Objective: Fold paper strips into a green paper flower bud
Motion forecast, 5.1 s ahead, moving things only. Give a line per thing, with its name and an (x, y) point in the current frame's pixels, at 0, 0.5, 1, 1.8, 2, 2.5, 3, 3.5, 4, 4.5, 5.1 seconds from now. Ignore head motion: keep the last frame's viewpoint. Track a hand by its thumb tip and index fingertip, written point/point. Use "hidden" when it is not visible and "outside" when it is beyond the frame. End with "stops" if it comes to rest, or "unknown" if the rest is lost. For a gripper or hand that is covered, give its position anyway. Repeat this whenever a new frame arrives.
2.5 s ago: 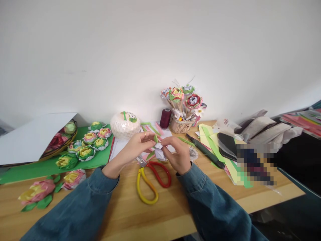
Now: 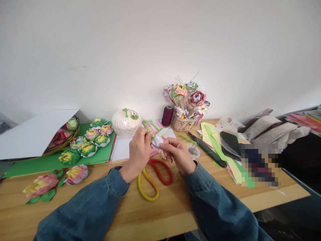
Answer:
white and green paper flower bud: (157, 140) (152, 136) (163, 135) (164, 134) (165, 135) stops
left hand: (149, 133)/(150, 138) (147, 126)/(146, 132) (160, 138)/(159, 126) (163, 142)/(164, 129) (163, 142)/(165, 130) (161, 142)/(166, 131) (163, 143)/(165, 134) (158, 138)/(163, 130) (160, 140)/(167, 135) (160, 141)/(166, 136) (164, 142)/(165, 132)
right hand: (160, 144)/(165, 151) (176, 134)/(173, 139) (164, 140)/(166, 133) (171, 139)/(167, 130) (170, 141)/(166, 131) (168, 143)/(164, 133) (173, 132)/(170, 127) (167, 140)/(165, 133) (171, 140)/(167, 131) (171, 140)/(167, 133) (169, 140)/(165, 135)

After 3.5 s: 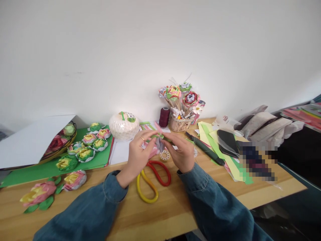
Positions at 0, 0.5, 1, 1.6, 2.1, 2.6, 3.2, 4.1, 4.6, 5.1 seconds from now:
left hand: (154, 139)/(158, 131) (156, 141)/(163, 136) (156, 142)/(162, 137) (160, 143)/(162, 133) (159, 142)/(160, 137) (159, 143)/(163, 137) (159, 142)/(159, 139) stops
right hand: (163, 141)/(161, 134) (167, 140)/(162, 132) (167, 140)/(163, 134) (165, 141)/(161, 136) (164, 142)/(161, 137) (164, 142)/(161, 138) (164, 142)/(162, 139) (163, 143)/(163, 144) (162, 140)/(166, 140) (162, 142)/(164, 140)

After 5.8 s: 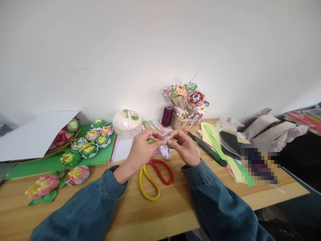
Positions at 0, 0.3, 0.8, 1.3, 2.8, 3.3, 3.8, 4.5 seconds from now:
white and green paper flower bud: (165, 145) (165, 146) (162, 151) (160, 150) (160, 138) stops
left hand: (164, 141)/(162, 138) (165, 143)/(162, 142) (164, 144)/(162, 142) (161, 142)/(160, 142) (157, 136)/(157, 134) (159, 138)/(162, 138) (156, 137)/(160, 136) (153, 135)/(156, 134)
right hand: (167, 141)/(170, 140) (166, 140)/(168, 140) (163, 146)/(165, 144) (164, 144)/(166, 145) (170, 137)/(168, 136) (162, 140)/(165, 146) stops

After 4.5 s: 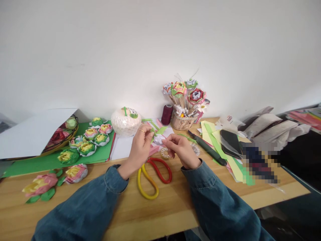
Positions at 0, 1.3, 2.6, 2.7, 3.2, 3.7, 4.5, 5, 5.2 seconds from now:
white and green paper flower bud: (158, 137) (161, 138) (154, 136) (155, 136) (161, 138) (163, 138) (163, 139) (152, 158) (152, 159)
left hand: (152, 133)/(154, 132) (160, 141)/(162, 132) (151, 130)/(156, 128) (153, 131)/(157, 128) (160, 137)/(166, 134) (159, 136)/(161, 135) (161, 139)/(163, 135) (154, 150)/(152, 148) (153, 152)/(151, 150)
right hand: (161, 140)/(167, 146) (162, 142)/(162, 129) (162, 144)/(156, 136) (164, 143)/(158, 137) (163, 141)/(163, 130) (166, 139)/(164, 134) (167, 141)/(164, 135) (155, 153)/(151, 152) (155, 155)/(150, 153)

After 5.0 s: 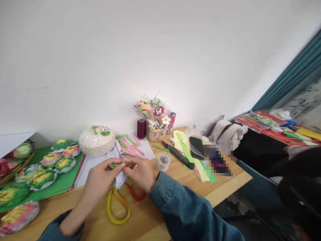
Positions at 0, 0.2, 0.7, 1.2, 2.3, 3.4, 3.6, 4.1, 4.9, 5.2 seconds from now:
white and green paper flower bud: (121, 173) (122, 174) (121, 171) (121, 170) (117, 185) (115, 182) (119, 182) (120, 182) (118, 164) (118, 163)
left hand: (123, 164)/(122, 163) (122, 167)/(122, 165) (118, 167)/(119, 165) (117, 167)/(118, 169) (121, 174)/(118, 171) (119, 168)/(119, 167) (119, 173)/(119, 172) (117, 175)/(119, 173) (115, 164)/(117, 165) (113, 166)/(118, 167)
right hand: (124, 167)/(120, 167) (125, 170)/(120, 169) (123, 167)/(123, 164) (124, 166)/(125, 167) (118, 176)/(126, 169) (120, 174)/(125, 174) (121, 172)/(124, 173) (122, 173)/(123, 173) (129, 160)/(127, 158) (122, 164)/(125, 171)

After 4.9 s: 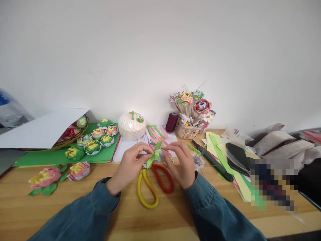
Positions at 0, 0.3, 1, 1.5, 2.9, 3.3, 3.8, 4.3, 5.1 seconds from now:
white and green paper flower bud: (154, 155) (154, 153) (154, 153) (153, 154) (159, 160) (159, 161) (159, 162) (157, 165) (155, 176)
left hand: (152, 154)/(153, 155) (150, 154)/(155, 157) (149, 150)/(149, 151) (148, 150)/(148, 149) (153, 158)/(158, 156) (153, 159)/(158, 157) (152, 158)/(157, 157) (152, 160)/(155, 165) (157, 162)/(153, 163)
right hand: (165, 153)/(163, 150) (159, 156)/(160, 162) (162, 154)/(164, 161) (162, 155)/(165, 162) (159, 159)/(161, 158) (159, 160)/(163, 160) (159, 160)/(164, 162) (157, 163)/(162, 165) (158, 166)/(160, 163)

